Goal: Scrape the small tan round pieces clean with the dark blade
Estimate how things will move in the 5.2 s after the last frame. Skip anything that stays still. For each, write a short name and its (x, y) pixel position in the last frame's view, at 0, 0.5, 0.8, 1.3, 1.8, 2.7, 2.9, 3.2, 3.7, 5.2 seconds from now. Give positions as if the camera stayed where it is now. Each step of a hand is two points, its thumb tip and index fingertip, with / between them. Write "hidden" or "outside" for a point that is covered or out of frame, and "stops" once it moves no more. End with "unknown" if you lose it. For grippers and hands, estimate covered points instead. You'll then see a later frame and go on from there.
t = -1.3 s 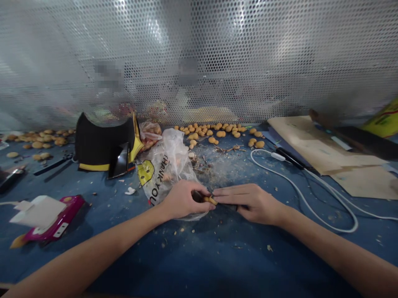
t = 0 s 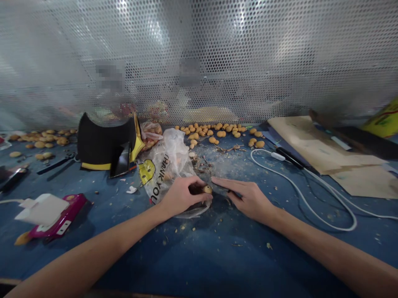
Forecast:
small tan gourd-shaped piece: (207, 190) (204, 181) (207, 182) (204, 188) (205, 191) (205, 192) (205, 192) (203, 191) (204, 191) (205, 196)
dark flat rectangular blade: (223, 190) (232, 185) (231, 183) (228, 177) (229, 180) (225, 191) (225, 191) (220, 197) (218, 200) (222, 203)
left hand: (212, 197)/(207, 191) (205, 183)/(207, 175) (207, 189)/(207, 177) (210, 193)/(208, 187) (209, 198)/(207, 190) (204, 196)/(207, 187) (205, 198)/(206, 188) (208, 199)/(204, 191) (210, 199)/(204, 191) (210, 206)/(207, 197)
right hand: (229, 190)/(212, 179) (232, 186)/(216, 174) (231, 185)/(217, 172) (232, 176)/(225, 161) (229, 180)/(222, 169) (228, 189)/(212, 184) (228, 191)/(211, 186) (224, 196)/(211, 193) (221, 199)/(209, 194) (222, 204)/(211, 200)

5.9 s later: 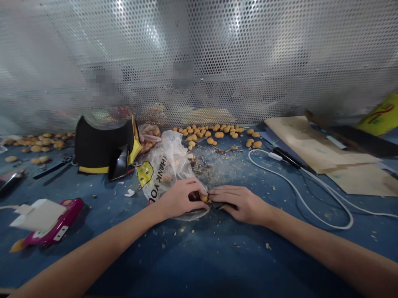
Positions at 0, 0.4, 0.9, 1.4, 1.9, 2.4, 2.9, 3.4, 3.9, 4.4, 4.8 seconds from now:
small tan gourd-shaped piece: (205, 198) (204, 197) (205, 197) (205, 197) (206, 197) (205, 197) (203, 198) (201, 203) (201, 206) (204, 203) (203, 202)
dark flat rectangular blade: (220, 204) (219, 208) (219, 209) (220, 207) (221, 207) (219, 205) (219, 206) (235, 193) (239, 186) (249, 177) (248, 175)
left hand: (209, 208)/(205, 198) (208, 207)/(205, 198) (209, 207)/(205, 199) (209, 207)/(204, 198) (209, 207)/(204, 197) (210, 207)/(205, 197) (206, 207)/(203, 198) (199, 207)/(199, 199) (197, 209)/(199, 203) (202, 210)/(203, 201) (202, 208)/(201, 198)
right hand: (222, 205)/(210, 202) (221, 207)/(209, 202) (222, 208)/(210, 204) (223, 208)/(211, 203) (222, 205)/(211, 203) (220, 203)/(209, 201) (224, 204)/(211, 200) (233, 192)/(220, 188) (236, 184)/(224, 180) (241, 176)/(233, 174) (241, 175)/(235, 172)

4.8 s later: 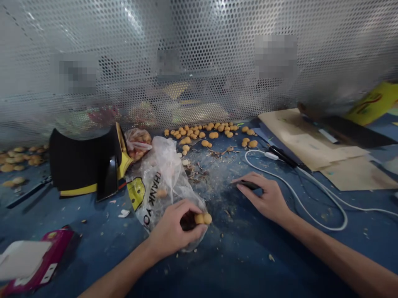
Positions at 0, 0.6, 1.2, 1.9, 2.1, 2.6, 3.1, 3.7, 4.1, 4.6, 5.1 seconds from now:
small tan gourd-shaped piece: (203, 219) (194, 208) (196, 211) (194, 208) (196, 209) (207, 194) (205, 193) (207, 198) (204, 196) stops
dark flat rectangular blade: (247, 185) (248, 183) (250, 180) (247, 183) (247, 187) (241, 185) (228, 177) (224, 194) (221, 200) (217, 201) (217, 203)
left hand: (202, 226)/(201, 214) (194, 214)/(192, 204) (194, 217)/(196, 205) (194, 213)/(194, 202) (195, 215)/(197, 204) (208, 201)/(207, 194) (207, 202)/(204, 191) (210, 205)/(206, 195) (207, 202)/(205, 194) stops
right hand: (240, 185)/(234, 182) (242, 185)/(237, 182) (244, 181)/(241, 181) (243, 185)/(240, 185) (242, 188)/(234, 183) (237, 186)/(226, 181) (223, 176)/(216, 173) (221, 193)/(211, 190) (221, 198)/(208, 196) (223, 198)/(207, 196) (226, 201)/(211, 197)

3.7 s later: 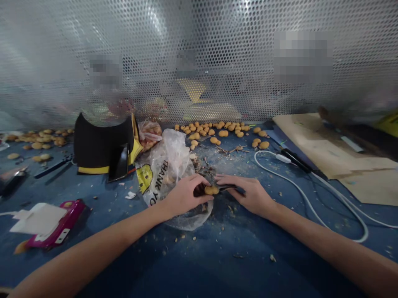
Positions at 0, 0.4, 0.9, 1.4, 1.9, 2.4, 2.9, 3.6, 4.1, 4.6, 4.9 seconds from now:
dark flat rectangular blade: (229, 188) (225, 194) (221, 195) (221, 196) (222, 195) (222, 196) (221, 196) (221, 197) (223, 196) (222, 195) (220, 194)
right hand: (226, 187)/(215, 183) (225, 192)/(212, 188) (227, 193)/(212, 188) (230, 196)/(215, 189) (231, 198)/(216, 190) (231, 198)/(215, 190) (230, 199)/(215, 190) (230, 195)/(214, 190) (229, 195)/(215, 190) stops

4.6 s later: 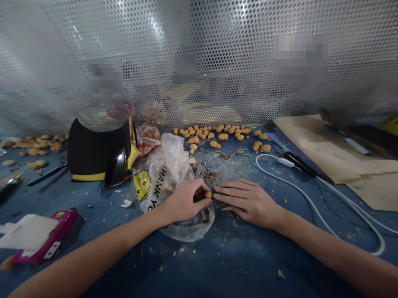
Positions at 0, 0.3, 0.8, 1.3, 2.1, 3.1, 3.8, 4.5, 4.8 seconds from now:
dark flat rectangular blade: (223, 204) (221, 203) (223, 203) (225, 201) (232, 170) stops
thin dark pointed tool: hidden hidden hidden hidden hidden (230, 182) (230, 196) stops

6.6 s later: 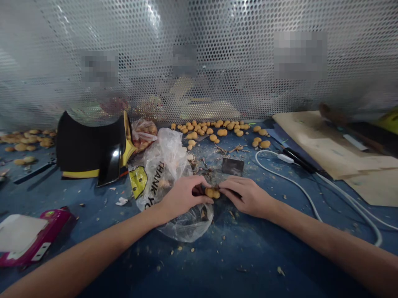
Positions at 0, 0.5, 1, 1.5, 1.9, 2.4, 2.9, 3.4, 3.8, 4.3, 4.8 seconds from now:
small tan gourd-shaped piece: (213, 193) (212, 192) (211, 192) (212, 189) (204, 179) (202, 178) (208, 187) (210, 190) stops
dark flat rectangular blade: (233, 166) (233, 166) (233, 166) (231, 168) (233, 168) (233, 164) (228, 185) (230, 188) (227, 189) stops
left hand: (215, 201)/(211, 191) (215, 202)/(212, 192) (215, 201)/(211, 192) (214, 198)/(211, 186) (208, 185)/(207, 176) (206, 184)/(205, 175) (212, 195)/(214, 183) (215, 199)/(215, 187) (216, 197)/(216, 188) stops
right hand: (223, 190)/(217, 190) (224, 193)/(219, 195) (224, 193)/(219, 196) (228, 174)/(220, 160) (230, 173)/(227, 155) (234, 172)/(233, 173) (227, 187)/(225, 179) (223, 189)/(217, 183) (222, 189)/(218, 187) (224, 189)/(220, 190) (228, 190)/(220, 191)

